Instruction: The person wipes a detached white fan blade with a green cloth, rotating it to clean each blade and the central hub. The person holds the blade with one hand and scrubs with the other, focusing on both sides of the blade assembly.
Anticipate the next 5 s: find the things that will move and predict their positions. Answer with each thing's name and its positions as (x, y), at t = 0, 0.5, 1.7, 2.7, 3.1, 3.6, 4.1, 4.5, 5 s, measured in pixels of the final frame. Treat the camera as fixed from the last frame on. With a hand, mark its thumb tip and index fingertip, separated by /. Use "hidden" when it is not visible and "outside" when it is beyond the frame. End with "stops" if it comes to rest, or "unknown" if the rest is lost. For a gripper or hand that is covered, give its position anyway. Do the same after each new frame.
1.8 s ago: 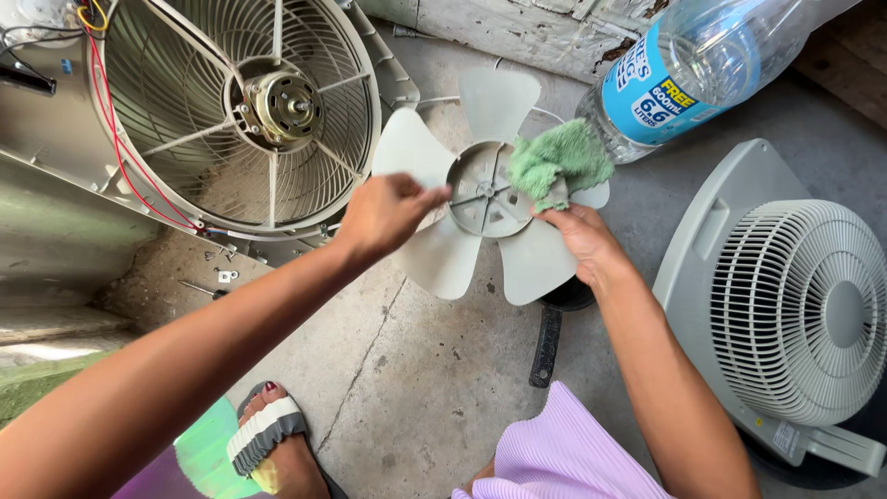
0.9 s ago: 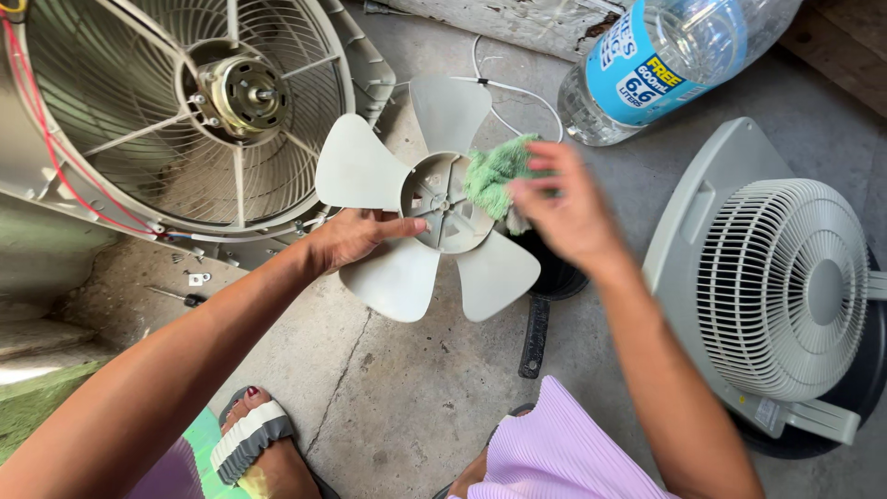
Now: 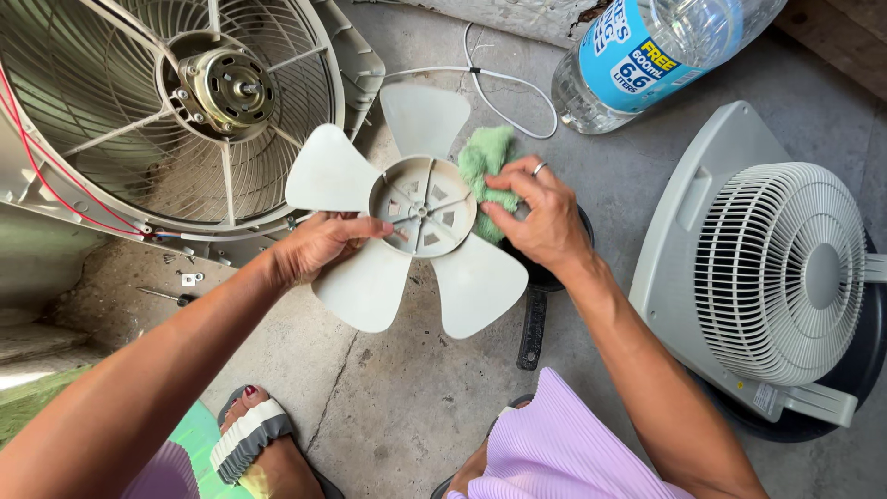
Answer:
white five-blade fan propeller: (421, 209) (408, 201) (410, 213) (406, 201) (406, 182) (417, 184) (421, 147) (413, 149) (401, 128)
green cloth: (486, 169) (488, 203) (536, 149) (484, 178) (563, 154) (485, 196) (494, 162) (489, 173) (568, 164)
left hand: (387, 231)/(386, 222) (380, 225)/(380, 220) (370, 232)/(381, 236) (370, 220)/(376, 236) (381, 200)/(385, 214) (394, 198)/(375, 213) (399, 178)/(394, 185) (395, 175)/(384, 186) (385, 164)/(377, 165)
right hand: (487, 206)/(490, 184) (510, 234)/(499, 217) (537, 167)/(552, 138) (499, 217)/(491, 205) (572, 159)/(568, 142) (468, 233)/(472, 218) (495, 200)/(494, 184) (474, 222)/(472, 194) (575, 168)/(578, 143)

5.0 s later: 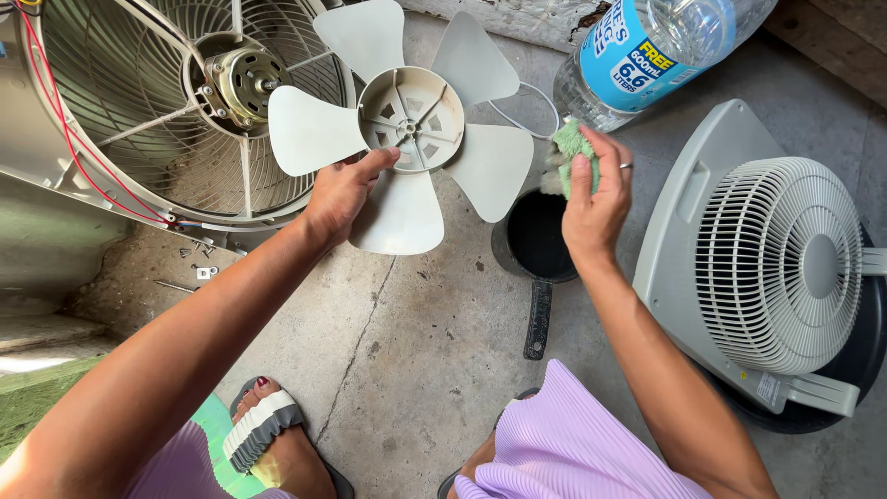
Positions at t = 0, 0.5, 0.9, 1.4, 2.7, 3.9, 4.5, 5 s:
white five-blade fan propeller: (410, 122) (423, 120) (436, 147) (463, 204) (465, 246) (473, 241) (464, 236) (451, 252)
green cloth: (570, 154) (505, 166) (493, 176) (535, 160) (565, 149) (528, 143) (522, 170) (539, 175)
left hand: (395, 155)/(387, 157) (405, 154)/(401, 162) (422, 173)/(417, 174) (437, 228)/(433, 202) (434, 263)/(433, 231) (435, 256)/(441, 225) (425, 252)/(433, 220) (404, 250)/(419, 229)
right hand: (576, 158)/(579, 134) (498, 200)/(493, 177) (471, 217)/(473, 201) (554, 152)/(553, 141) (577, 140)/(578, 131) (536, 157)/(544, 123) (509, 189)/(547, 160) (527, 185)/(543, 142)

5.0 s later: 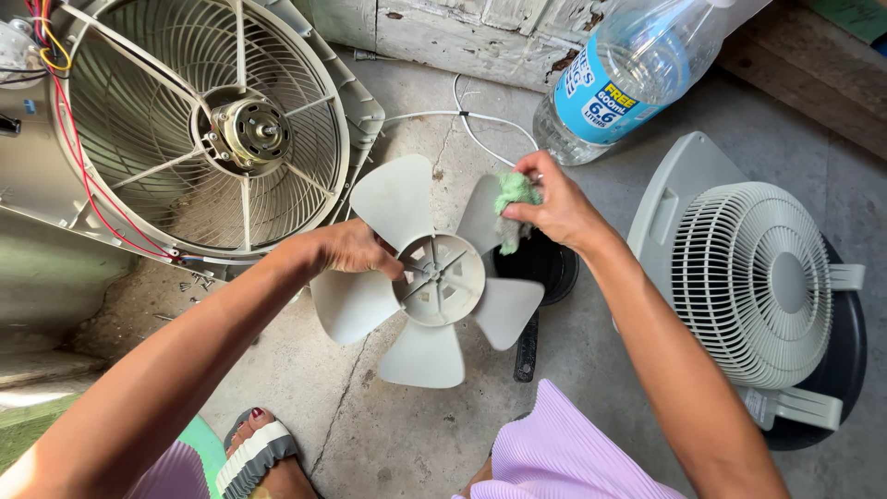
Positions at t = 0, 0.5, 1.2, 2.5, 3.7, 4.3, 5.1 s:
white five-blade fan propeller: (438, 277) (426, 237) (408, 171) (427, 198) (419, 196) (419, 204) (408, 223)
green cloth: (516, 202) (526, 187) (502, 200) (494, 154) (484, 158) (528, 144) (543, 124)
left hand: (395, 277)/(408, 257) (387, 239)/(367, 164) (443, 209)/(330, 137) (437, 245)/(408, 133) (431, 252)/(401, 133) (432, 255)/(397, 134) (413, 271)/(394, 157)
right hand: (505, 212)/(517, 173) (511, 192)/(512, 165) (498, 188)/(518, 174) (480, 169)/(513, 142) (470, 171)/(490, 122) (538, 132)/(556, 127) (550, 141)/(558, 101)

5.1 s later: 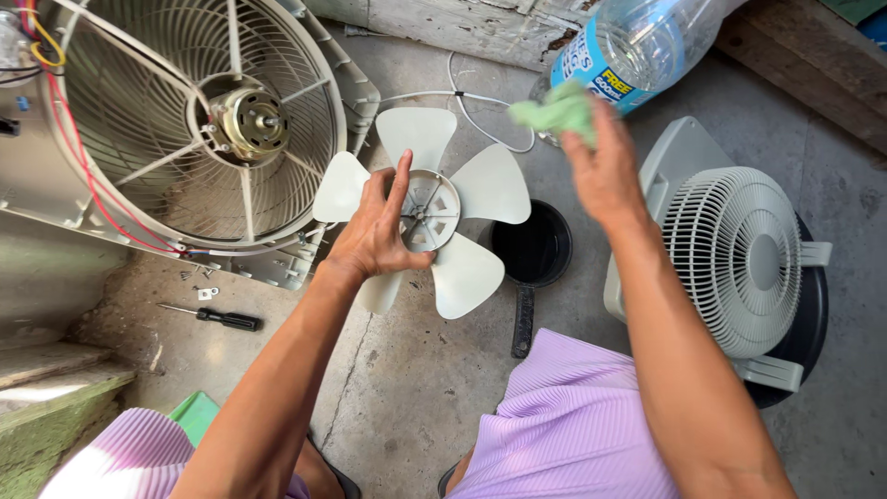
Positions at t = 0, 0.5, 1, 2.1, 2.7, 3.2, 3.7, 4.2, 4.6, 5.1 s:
white five-blade fan propeller: (423, 212) (436, 209) (423, 195) (409, 214) (387, 238) (376, 247) (392, 248) (391, 254) (392, 251) (392, 259)
green cloth: (557, 114) (507, 147) (479, 158) (459, 191) (386, 175) (423, 207) (391, 182) (468, 163) (418, 159) (481, 149)
left hand: (427, 259)/(408, 147) (438, 261)/(424, 150) (437, 241)/(391, 130) (404, 264)/(423, 142) (383, 288)/(387, 214) (370, 295)/(373, 223) (382, 300)/(392, 230) (378, 304)/(391, 232) (381, 299)/(391, 231) (372, 304)/(398, 245)
right hand: (564, 130)/(572, 90) (524, 166)/(518, 128) (493, 185)/(471, 146) (473, 204)/(475, 175) (403, 189)/(385, 175) (442, 204)/(422, 195) (398, 194)/(389, 173) (479, 146)/(479, 125) (413, 194)/(404, 170) (494, 147)/(498, 124)

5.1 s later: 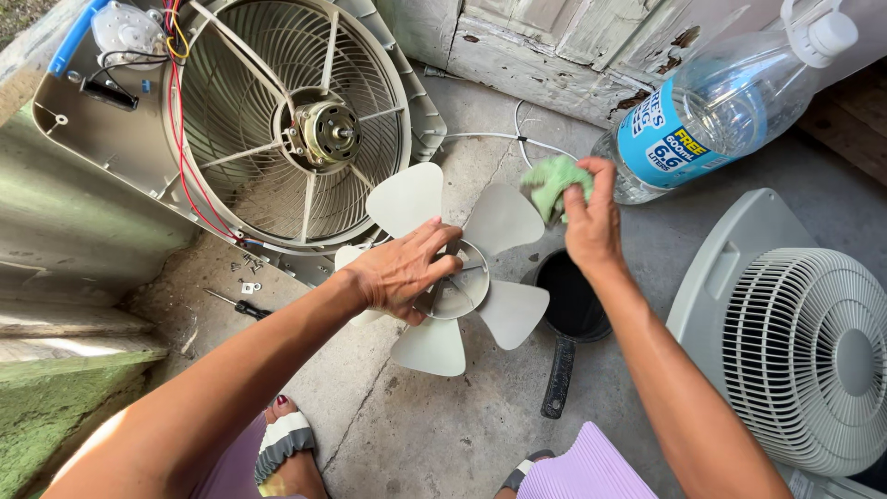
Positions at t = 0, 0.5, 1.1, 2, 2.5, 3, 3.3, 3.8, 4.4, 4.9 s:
white five-blade fan propeller: (446, 276) (455, 272) (463, 233) (451, 241) (454, 244) (455, 245) (460, 237) (485, 225) (487, 230) (499, 224)
green cloth: (554, 183) (488, 216) (523, 188) (565, 143) (529, 185) (579, 168) (521, 199) (540, 198) (536, 191) (511, 182)
left hand: (418, 318)/(455, 263) (421, 311)/(469, 258) (498, 278)/(443, 172) (463, 290)/(465, 189) (461, 293)/(482, 199) (461, 293)/(481, 198) (474, 285)/(491, 192) (491, 242)/(461, 162) (455, 212)/(447, 223) (464, 204)/(460, 218)
right hand: (569, 184)/(576, 162) (499, 210)/(498, 188) (535, 187)/(548, 165) (580, 146)/(587, 124) (548, 200)/(551, 179) (596, 174)/(602, 155) (495, 231)/(515, 198) (526, 219)/(549, 187) (527, 212)/(543, 186) (499, 194)/(523, 180)

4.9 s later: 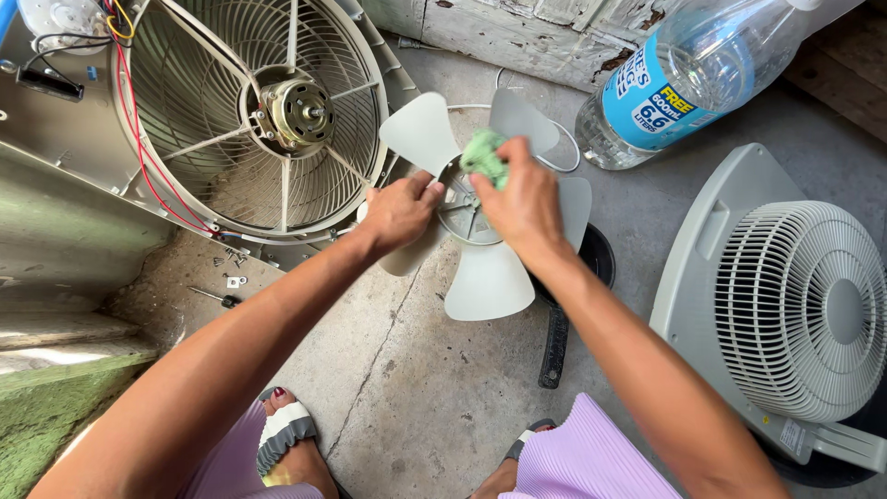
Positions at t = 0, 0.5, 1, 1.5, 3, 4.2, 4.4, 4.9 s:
white five-blade fan propeller: (477, 202) (486, 197) (491, 183) (475, 185) (489, 186) (477, 188) (477, 192) (473, 199)
green cloth: (484, 157) (484, 154) (495, 153) (475, 176) (484, 153) (482, 157) (479, 160) (475, 188)
left hand: (439, 184)/(437, 199) (443, 176)/(439, 196) (452, 176)/(447, 188) (431, 168)/(429, 188) (455, 180)/(452, 185) (439, 173)/(435, 180) (438, 173)/(433, 187) (434, 173)/(429, 192)
right hand: (472, 171)/(497, 154) (483, 178)/(497, 158) (483, 182)/(480, 157) (497, 185)/(486, 184) (474, 155)/(489, 148) (474, 179)/(479, 169) (477, 162)/(482, 153) (490, 185)/(483, 177)

